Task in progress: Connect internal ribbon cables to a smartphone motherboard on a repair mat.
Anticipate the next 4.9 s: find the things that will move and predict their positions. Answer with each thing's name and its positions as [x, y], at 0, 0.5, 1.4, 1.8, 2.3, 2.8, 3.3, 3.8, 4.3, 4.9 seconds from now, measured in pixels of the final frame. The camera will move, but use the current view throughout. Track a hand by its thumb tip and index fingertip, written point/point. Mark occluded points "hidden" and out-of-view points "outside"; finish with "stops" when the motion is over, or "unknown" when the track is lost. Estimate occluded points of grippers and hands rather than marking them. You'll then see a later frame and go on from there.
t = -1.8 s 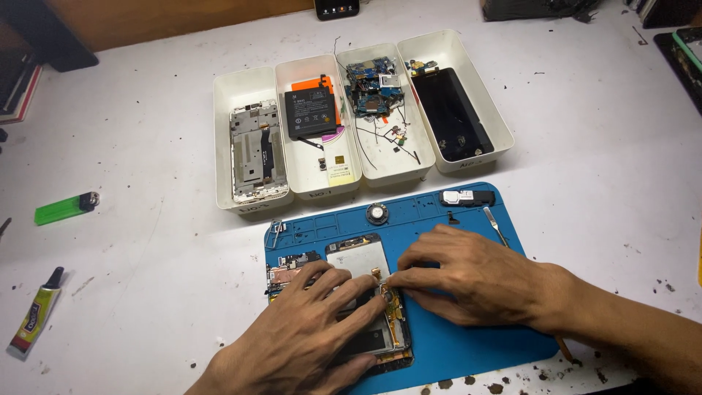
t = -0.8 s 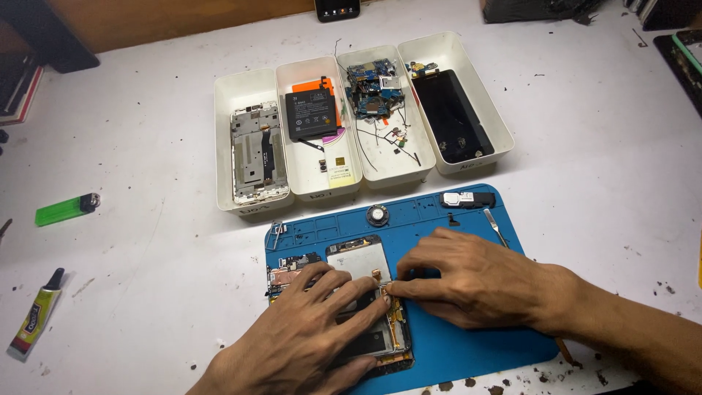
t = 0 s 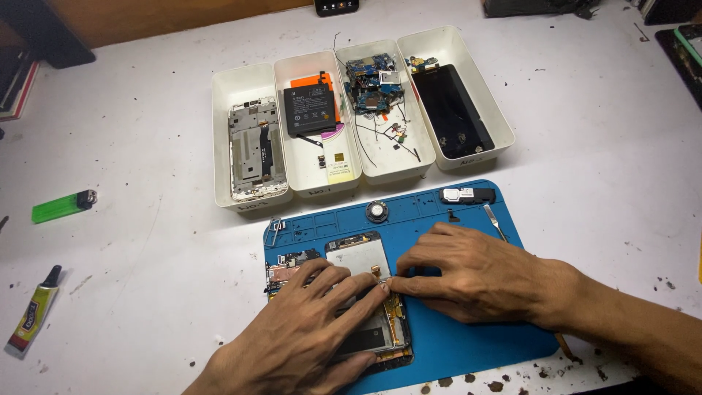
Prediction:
right hand: [413, 296]/[386, 285] [420, 287]/[391, 280] [410, 282]/[393, 277] [413, 285]/[396, 279] [407, 292]/[389, 282] [406, 286]/[390, 282] [407, 292]/[389, 282] [400, 292]/[387, 282] [406, 290]/[387, 279] [406, 288]/[386, 282]

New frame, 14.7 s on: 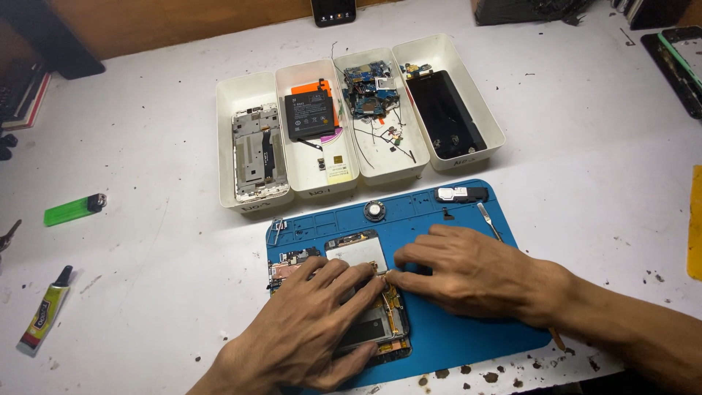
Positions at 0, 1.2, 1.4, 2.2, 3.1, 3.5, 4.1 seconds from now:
thin black strip: hidden hidden hidden hidden hidden [405, 275] [402, 256]
right hand: [411, 283]/[387, 275] [408, 281]/[391, 275] [410, 284]/[390, 277] [407, 277]/[390, 272] [408, 279]/[386, 275] [421, 275]/[391, 261] [421, 267]/[398, 248]

